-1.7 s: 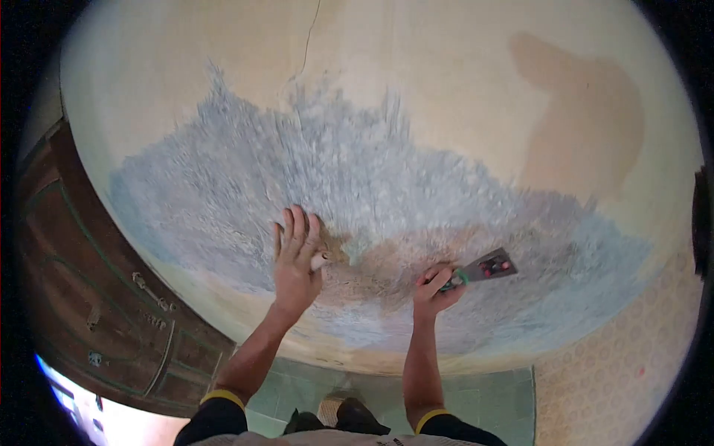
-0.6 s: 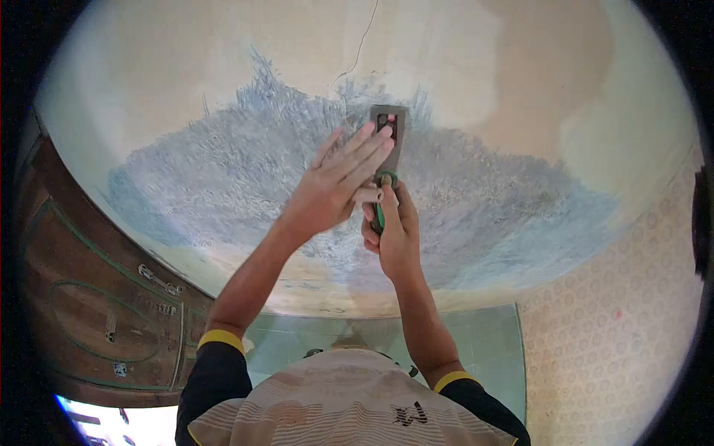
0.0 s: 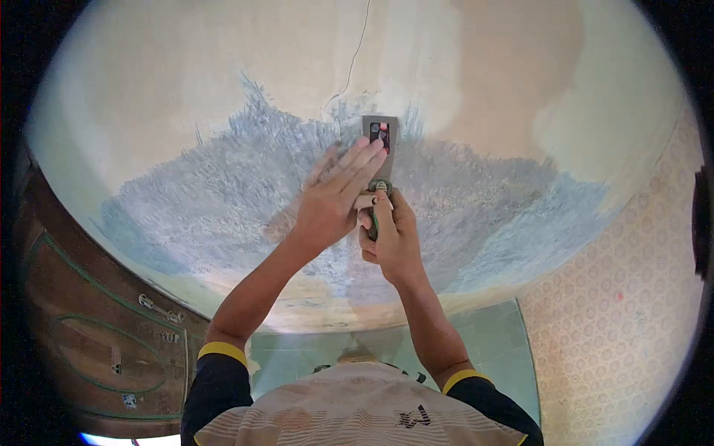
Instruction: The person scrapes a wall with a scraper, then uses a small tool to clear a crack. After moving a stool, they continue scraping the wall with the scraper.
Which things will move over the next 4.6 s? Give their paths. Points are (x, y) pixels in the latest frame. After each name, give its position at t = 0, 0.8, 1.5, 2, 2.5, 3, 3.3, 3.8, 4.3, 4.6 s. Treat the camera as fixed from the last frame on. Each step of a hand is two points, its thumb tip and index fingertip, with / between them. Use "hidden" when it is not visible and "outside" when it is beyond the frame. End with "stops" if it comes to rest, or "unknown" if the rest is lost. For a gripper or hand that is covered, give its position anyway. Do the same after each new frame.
metal scraper with green and black handle: (380, 180) (399, 180) (411, 177) (414, 175) (425, 187) (441, 204) (443, 201) (451, 182) (461, 174) (470, 167)
small brush with pale wooden handle: (364, 201) (382, 205) (391, 194) (397, 197) (406, 198) (429, 213) (432, 211) (440, 194) (449, 183) (456, 173)
left hand: (368, 190)/(383, 150) (387, 198)/(399, 151) (397, 183)/(413, 148) (405, 181)/(415, 143) (407, 194)/(428, 157) (433, 206)/(451, 174) (439, 205)/(454, 171) (451, 188)/(460, 159) (466, 174)/(471, 141) (472, 163)/(479, 132)
right hand: (380, 189)/(368, 202) (398, 199)/(392, 186) (417, 194)/(421, 163) (413, 191)/(422, 156) (430, 204)/(433, 176) (443, 218)/(445, 192) (445, 209)/(448, 183) (455, 201)/(458, 173) (466, 192)/(466, 163) (473, 182)/(477, 151)

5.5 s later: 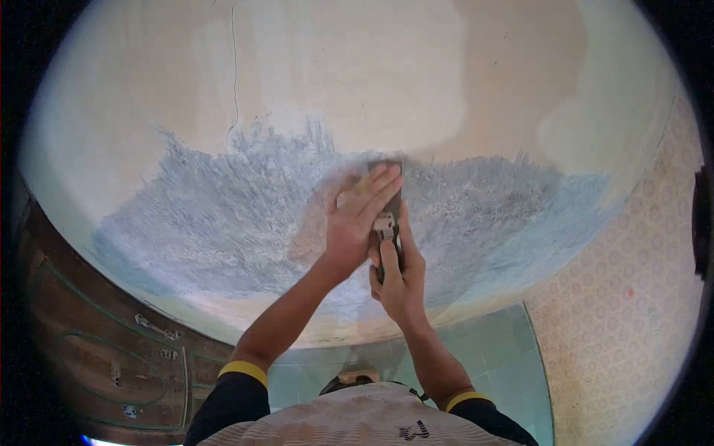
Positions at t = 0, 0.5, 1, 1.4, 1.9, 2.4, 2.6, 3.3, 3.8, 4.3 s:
metal scraper with green and black handle: (389, 215) (374, 196) (365, 237) (300, 247) (229, 202) (245, 213) (235, 207) (258, 215) stops
small brush with pale wooden handle: (382, 224) (368, 206) (362, 247) (295, 271) (224, 223) (237, 234) (226, 229) (252, 233) stops
left hand: (389, 204)/(396, 174) (379, 196)/(387, 164) (361, 231)/(369, 201) (304, 258)/(299, 229) (234, 209)/(231, 179) (241, 217)/(245, 190) (232, 220)/(236, 192) (259, 220)/(262, 190) stops
right hand: (388, 235)/(399, 198) (375, 227)/(384, 192) (364, 257)/(373, 225) (298, 274)/(311, 232) (229, 229)/(247, 182) (240, 235)/(258, 194) (235, 238)/(253, 196) (249, 238)/(272, 195) (253, 236)/(279, 194) (256, 236)/(280, 194)

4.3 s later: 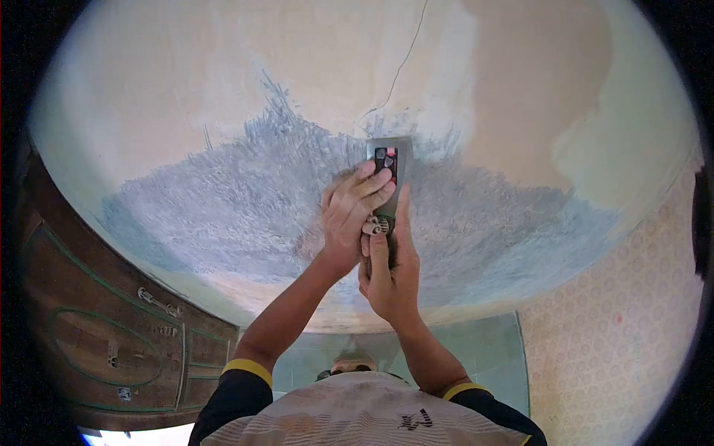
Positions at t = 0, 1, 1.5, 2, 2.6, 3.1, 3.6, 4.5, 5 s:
metal scraper with green and black handle: (384, 209) (386, 206) (382, 196) (382, 201) (392, 201) (394, 198) stops
left hand: (386, 214)/(389, 189) (387, 211)/(391, 186) (384, 206)/(387, 177) (387, 208)/(387, 180) (394, 208)/(394, 180) (390, 201)/(393, 174) (401, 205)/(395, 174) (388, 198)/(394, 174) (388, 201)/(394, 176)
right hand: (381, 234)/(404, 193) (382, 232)/(407, 186) (382, 230)/(401, 185) (381, 232)/(406, 184) (389, 231)/(408, 185) (390, 224)/(412, 177) stops

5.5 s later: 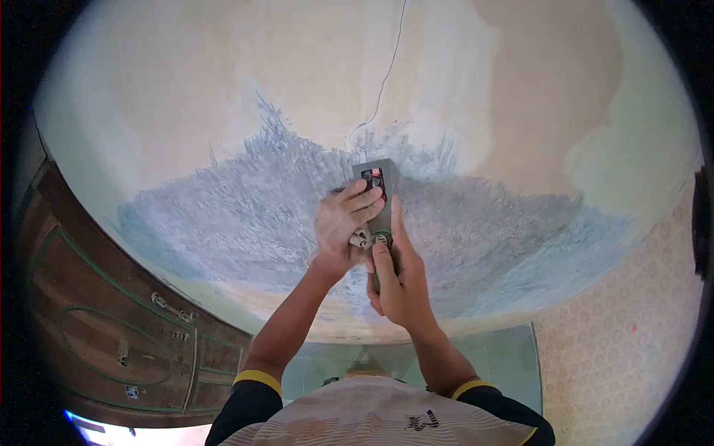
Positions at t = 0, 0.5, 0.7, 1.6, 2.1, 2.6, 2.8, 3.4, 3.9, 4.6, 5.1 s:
metal scraper with green and black handle: (380, 227) (372, 227) (367, 223) (380, 226) (379, 215) (380, 220) (383, 227) (382, 218) (384, 223) (385, 236) (399, 322)
small brush with pale wooden handle: (359, 239) (355, 234) (349, 226) (364, 227) (358, 219) (360, 221) (364, 225) (362, 219) (361, 220) (365, 232) (387, 324)
left hand: (379, 226)/(379, 200) (373, 216)/(375, 198) (369, 212)/(372, 193) (383, 216)/(382, 198) (386, 207)/(382, 189) (385, 212)/(385, 194) (389, 214)/(386, 194) (385, 210)/(385, 196) (389, 215)/(382, 197) (393, 221)/(379, 205) (384, 319)/(399, 306)
right hand: (378, 246)/(392, 199) (372, 244)/(385, 205) (367, 240)/(382, 200) (383, 244)/(391, 203) (382, 235)/(391, 192) (386, 235)/(389, 195) (389, 240)/(394, 200) (386, 236)/(394, 194) (388, 235)/(391, 194) (387, 246)/(386, 205) (399, 325)/(405, 305)

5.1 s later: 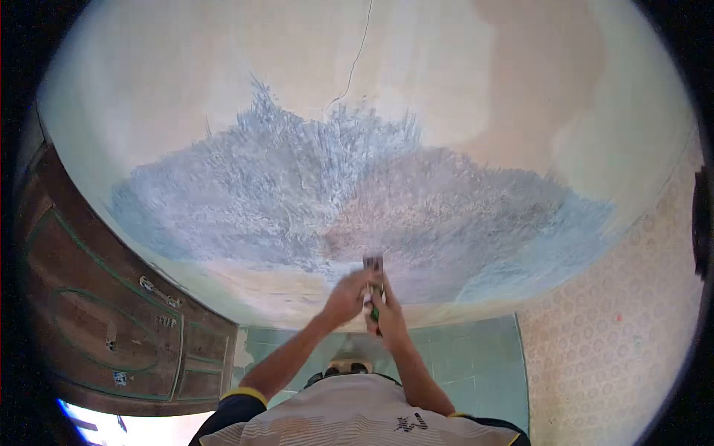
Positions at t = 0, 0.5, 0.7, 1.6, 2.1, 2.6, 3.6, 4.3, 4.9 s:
metal scraper with green and black handle: (375, 291) (378, 323) (366, 315) (378, 221) (379, 207) (379, 215) (370, 176) (370, 185) (367, 191)
small brush with pale wooden handle: (364, 293) (353, 325) (355, 320) (358, 205) (357, 191) (358, 202) (343, 157) (350, 179) (346, 185)
left hand: (361, 289)/(375, 276) (361, 326)/(364, 314) (355, 308)/(360, 308) (373, 189)/(385, 213) (373, 176)/(383, 196) (374, 183)/(384, 200) (364, 140)/(375, 154) (365, 162)/(370, 181) (362, 169)/(370, 181)
right hand: (374, 293)/(380, 275) (377, 330)/(376, 326) (369, 320)/(369, 317) (362, 256)/(393, 224) (374, 237)/(390, 211) (374, 243)/(392, 216) (362, 215)/(386, 178) (364, 217)/(387, 183) (357, 221)/(382, 191)

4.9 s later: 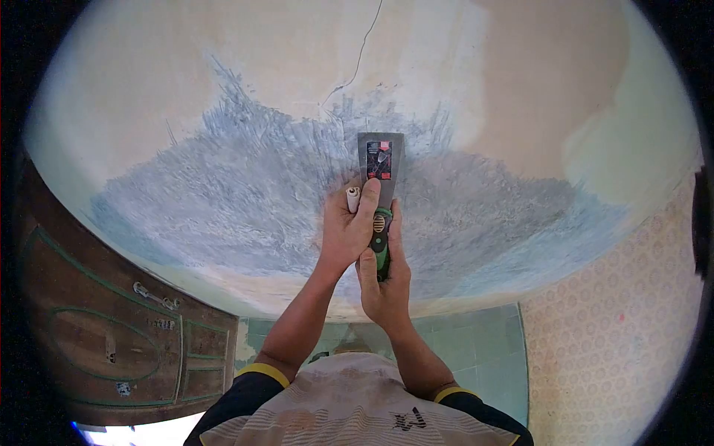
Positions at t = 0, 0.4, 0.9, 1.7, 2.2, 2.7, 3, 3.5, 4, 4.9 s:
metal scraper with green and black handle: (379, 209) (377, 213) (373, 235) (375, 247) (373, 223) (383, 212) (387, 206) (387, 209) (386, 212) (388, 198)
small brush with pale wooden handle: (353, 200) (352, 204) (349, 224) (346, 241) (344, 214) (355, 201) (357, 191) stops
left hand: (374, 180)/(382, 193) (371, 185)/(376, 204) (368, 205)/(373, 231) (359, 226)/(379, 243) (364, 190)/(374, 210) (375, 171)/(382, 199) (378, 159)/(386, 191) (376, 162)/(393, 190) (380, 169)/(392, 182) (374, 173)/(388, 186)
right hand: (368, 248)/(398, 207) (367, 252)/(395, 211) (365, 270)/(389, 231) (373, 283)/(403, 243) (376, 260)/(388, 215) (387, 247)/(403, 200) (387, 240)/(406, 191) (389, 248)/(408, 199) (386, 251)/(408, 200) (391, 234)/(408, 188)

